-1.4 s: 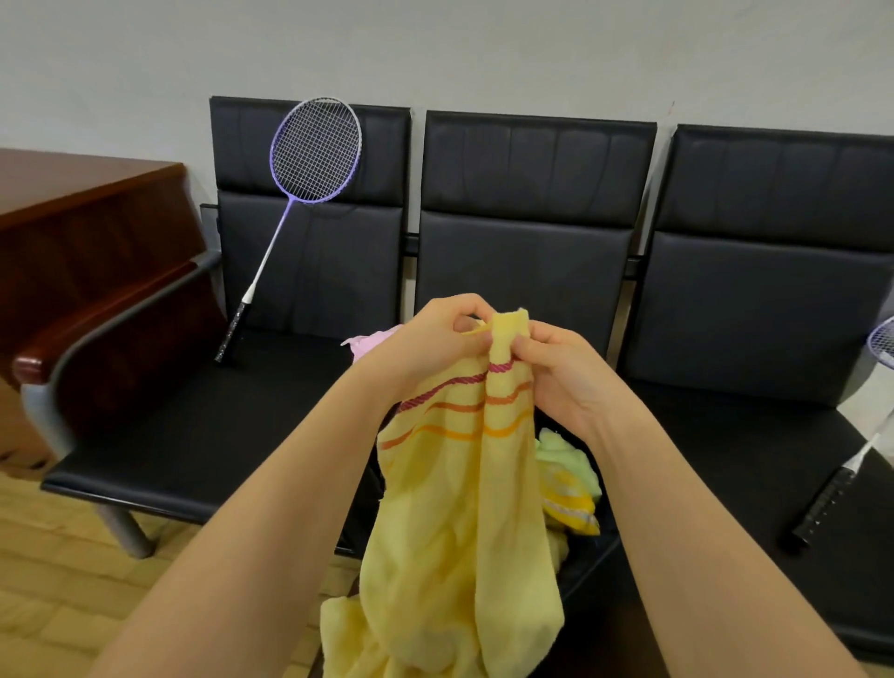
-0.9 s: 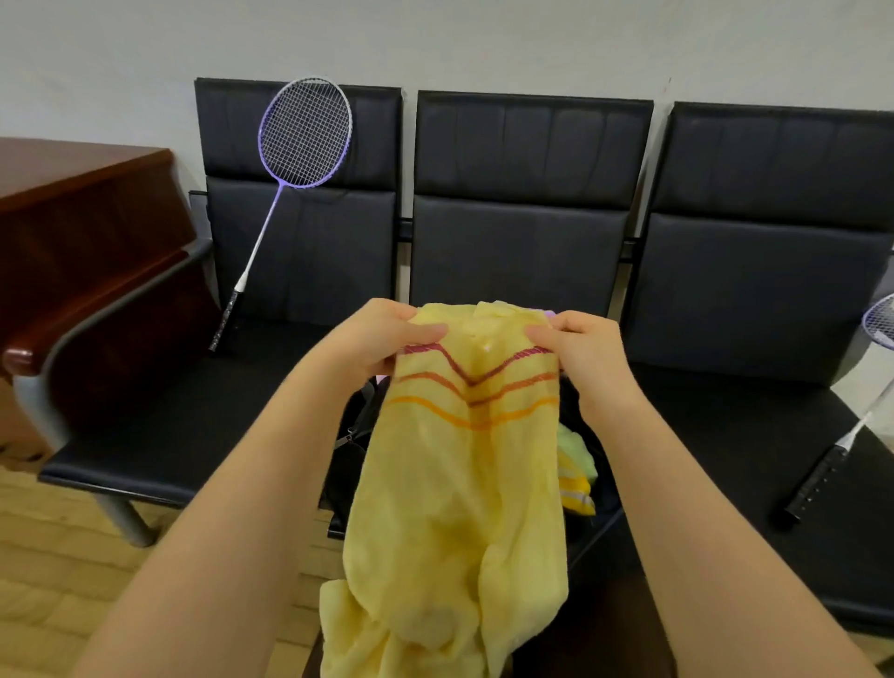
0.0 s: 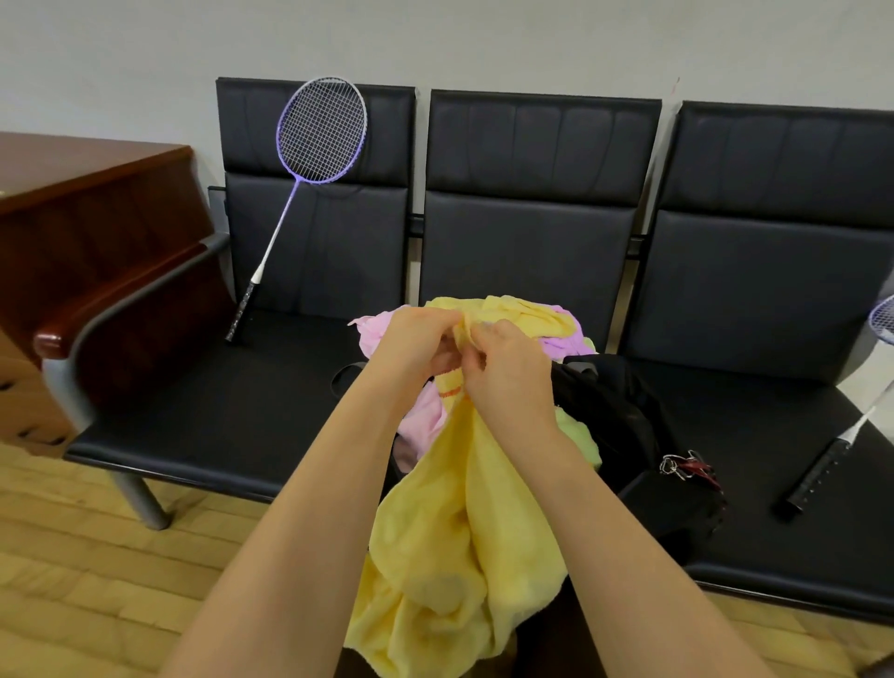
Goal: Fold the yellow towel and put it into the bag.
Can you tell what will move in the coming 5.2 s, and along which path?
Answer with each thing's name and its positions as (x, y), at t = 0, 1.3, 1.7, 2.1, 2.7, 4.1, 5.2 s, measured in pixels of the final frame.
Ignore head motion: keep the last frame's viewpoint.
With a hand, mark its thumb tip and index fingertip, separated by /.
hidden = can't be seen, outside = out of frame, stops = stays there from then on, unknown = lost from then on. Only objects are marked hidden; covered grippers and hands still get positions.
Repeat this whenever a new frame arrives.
yellow striped towel: (458, 524) (456, 500) (462, 457) (500, 258) (514, 262) (562, 372) (557, 369)
left hand: (465, 322)/(466, 332) (474, 301)/(478, 286) (478, 249)/(481, 217) (509, 54)/(525, 78) (532, 37)/(518, 74) (632, 233)/(590, 244) (538, 200)/(530, 217)
right hand: (471, 335)/(470, 346) (487, 287)/(481, 300) (505, 252)/(500, 246) (529, 53)/(525, 46) (536, 141)/(521, 146) (597, 188)/(629, 151) (617, 207)/(610, 169)

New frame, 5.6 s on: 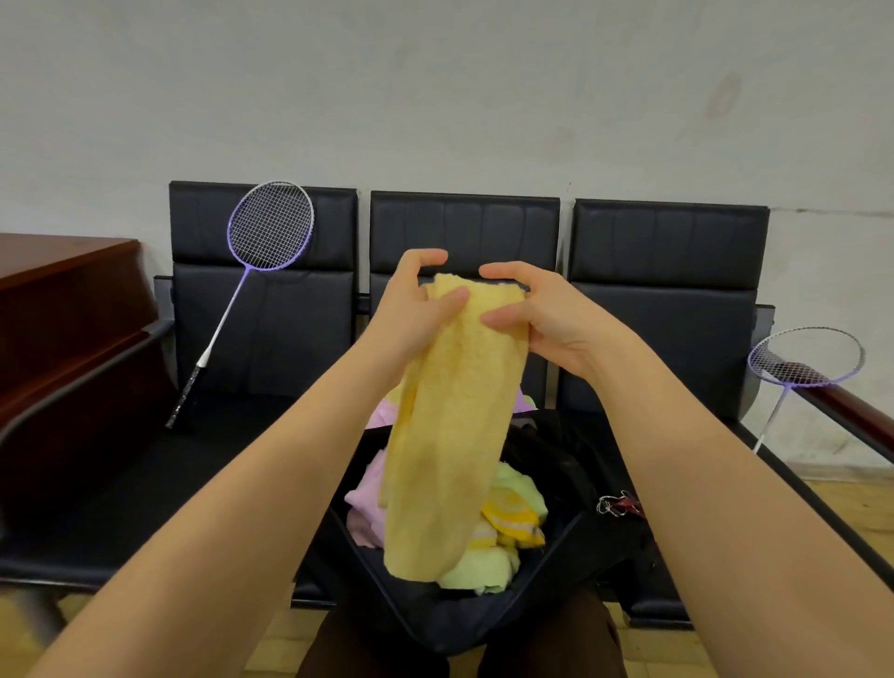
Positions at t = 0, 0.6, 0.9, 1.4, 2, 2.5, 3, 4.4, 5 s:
yellow striped towel: (450, 426) (470, 414) (446, 462) (434, 485) (432, 474) (438, 497) (440, 508) (432, 488) (477, 471)
left hand: (469, 291)/(449, 253) (476, 297)/(477, 295) (451, 306)/(452, 304) (420, 403)/(376, 356) (417, 427)/(428, 389) (428, 436)/(420, 414) (425, 421)/(425, 407) (428, 458)/(428, 466) (463, 421)/(447, 433)
right hand: (479, 325)/(473, 275) (486, 296)/(483, 293) (455, 357)/(447, 349) (439, 369)/(441, 386) (469, 394)/(447, 376) (442, 433)/(442, 405) (463, 431)/(451, 426) (460, 450)/(441, 476) (487, 432)/(489, 426)

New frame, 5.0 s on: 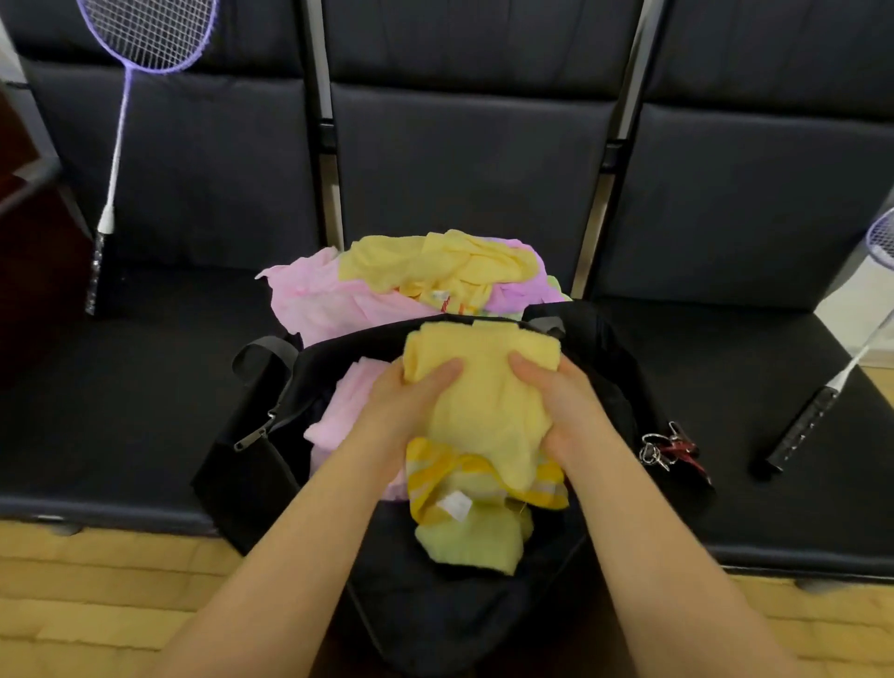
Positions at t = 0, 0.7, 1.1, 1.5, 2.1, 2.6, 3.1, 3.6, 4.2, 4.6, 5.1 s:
yellow striped towel: (440, 266) (440, 266) (440, 266) (442, 257) (449, 328) (451, 448) (430, 567) outside outside outside outside
left hand: (467, 358)/(442, 360) (459, 366)/(426, 353) (450, 271)/(426, 265) (450, 261)/(450, 281) (435, 273)/(435, 300) (466, 354)/(442, 346) (413, 414)/(409, 478) (502, 509)/(490, 513) (430, 558)/(426, 511) (504, 602)/(456, 516) (424, 570)/(444, 551)
right hand: (503, 362)/(506, 349) (495, 361)/(519, 355) (492, 283)/(509, 282) (465, 259)/(472, 263) (438, 287)/(436, 285) (458, 336)/(430, 372) (412, 433)/(441, 361) (469, 545)/(427, 523) (496, 562)/(466, 536) (473, 576)/(459, 526) (517, 561)/(484, 539)

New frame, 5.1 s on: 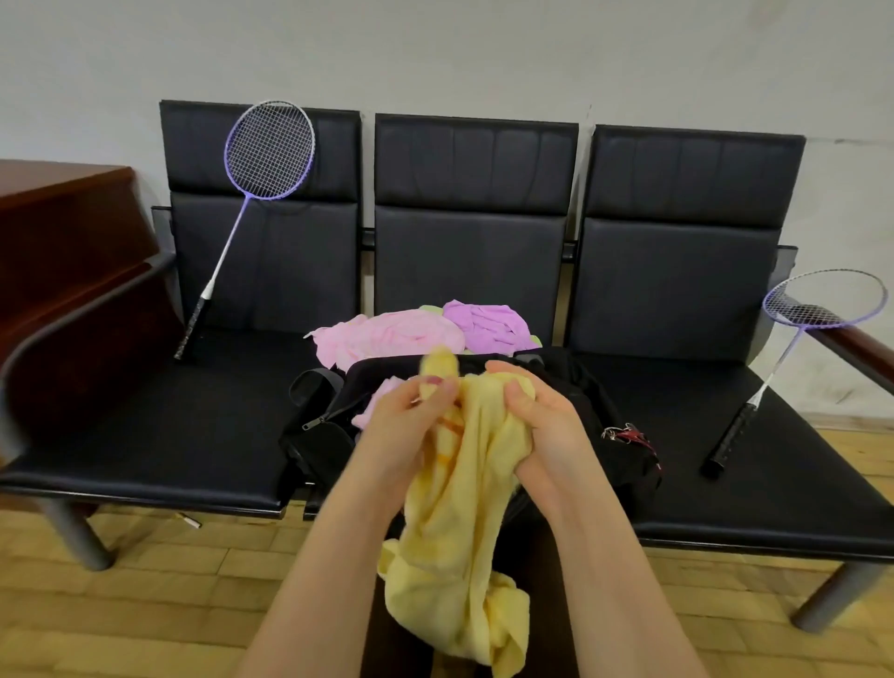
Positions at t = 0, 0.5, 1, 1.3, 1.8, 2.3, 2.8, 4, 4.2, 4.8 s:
yellow striped towel: (461, 510) (457, 532) (467, 525) (462, 532) (454, 539) (448, 550) (454, 513) (457, 321) (452, 330) (452, 291)
left hand: (454, 383)/(463, 390) (467, 403)/(477, 413) (455, 394)/(474, 407) (452, 402)/(464, 413) (435, 410)/(463, 421) (428, 414)/(444, 426) (435, 409)/(452, 406) (431, 206)/(421, 182) (454, 203)/(445, 176) (468, 162)/(465, 148)
right hand: (499, 386)/(483, 372) (474, 405)/(478, 396) (471, 417)/(474, 407) (467, 421)/(478, 400) (455, 443)/(442, 409) (442, 464)/(414, 433) (451, 400)/(446, 369) (474, 213)/(486, 222) (455, 202)/(465, 212) (474, 168)/(470, 175)

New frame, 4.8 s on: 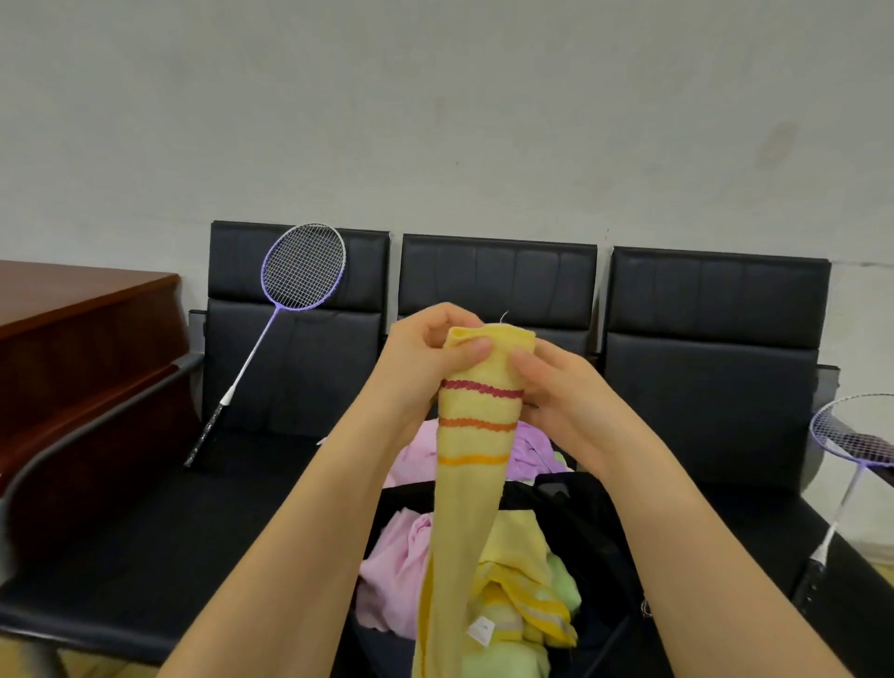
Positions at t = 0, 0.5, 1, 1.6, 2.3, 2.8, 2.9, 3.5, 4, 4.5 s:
yellow striped towel: (469, 489) (493, 417) (488, 467) (499, 513) (504, 499) (523, 444) (520, 454) (504, 502) (487, 494) (495, 526)
left hand: (489, 344)/(486, 337) (530, 343)/(533, 314) (498, 292)/(502, 300) (508, 382)/(513, 374) (499, 343)/(483, 351) (485, 298)/(479, 285) (499, 325)/(494, 319) (511, 392)/(502, 319) (507, 359)/(503, 354) (509, 402)/(494, 388)
right hand: (496, 351)/(491, 342) (515, 210)/(500, 205) (499, 384)/(488, 388) (530, 366)/(502, 395) (551, 325)/(532, 324) (520, 328)/(551, 255) (522, 334)/(525, 288) (512, 369)/(510, 306) (518, 375)/(518, 374) (504, 414)/(494, 397)

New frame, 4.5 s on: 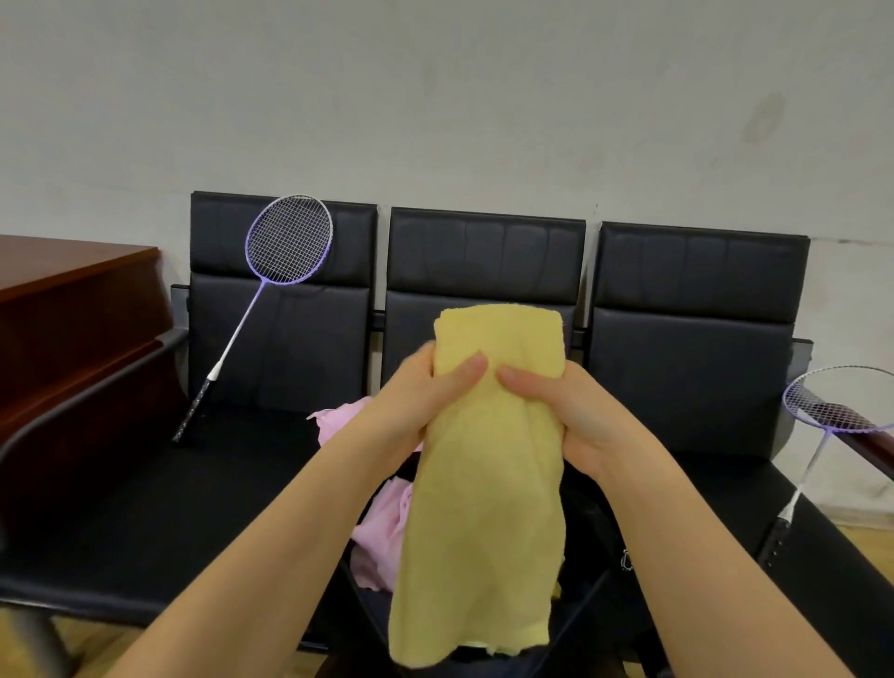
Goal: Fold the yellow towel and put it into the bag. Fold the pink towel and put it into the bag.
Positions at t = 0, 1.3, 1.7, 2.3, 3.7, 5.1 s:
yellow striped towel: (486, 482) (480, 496) (466, 530) (474, 483) (465, 523) (453, 529)
left hand: (500, 364)/(485, 353) (477, 433)/(452, 439) (466, 427)/(461, 432) (474, 470)/(466, 495) (447, 483)/(432, 513) (418, 407)/(399, 408)
right hand: (496, 375)/(485, 361) (491, 433)/(491, 429) (490, 475)/(481, 446) (493, 445)/(482, 430) (484, 500)/(501, 493) (447, 399)/(448, 398)

